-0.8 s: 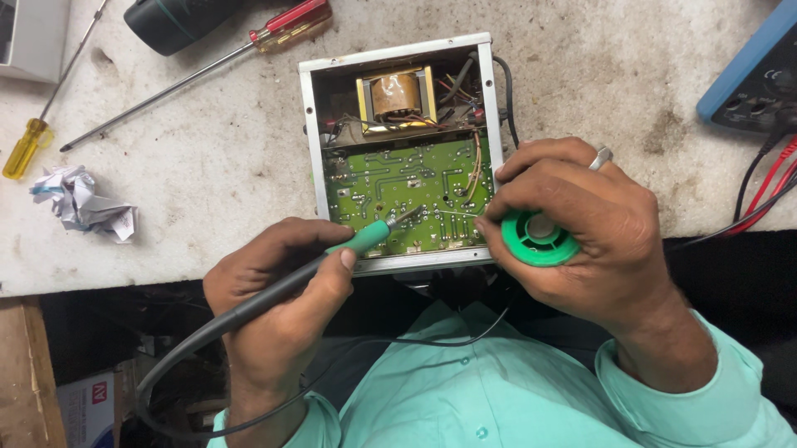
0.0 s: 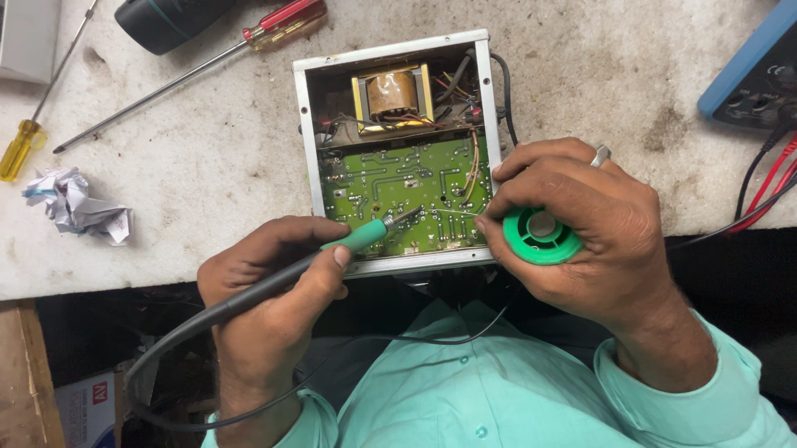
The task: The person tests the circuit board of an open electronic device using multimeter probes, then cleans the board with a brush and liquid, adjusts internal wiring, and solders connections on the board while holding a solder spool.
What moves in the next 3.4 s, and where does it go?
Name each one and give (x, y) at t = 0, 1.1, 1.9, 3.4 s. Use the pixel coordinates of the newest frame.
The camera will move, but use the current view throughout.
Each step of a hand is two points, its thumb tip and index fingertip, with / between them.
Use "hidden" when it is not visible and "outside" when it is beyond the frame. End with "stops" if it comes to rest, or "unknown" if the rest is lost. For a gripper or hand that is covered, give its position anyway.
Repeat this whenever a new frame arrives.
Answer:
green solder wire spool: (542, 233) (529, 231) (544, 229) (524, 234)
right hand: (485, 226)/(498, 210) (468, 221)/(485, 210) (478, 220)/(498, 209) (469, 229)/(485, 215)

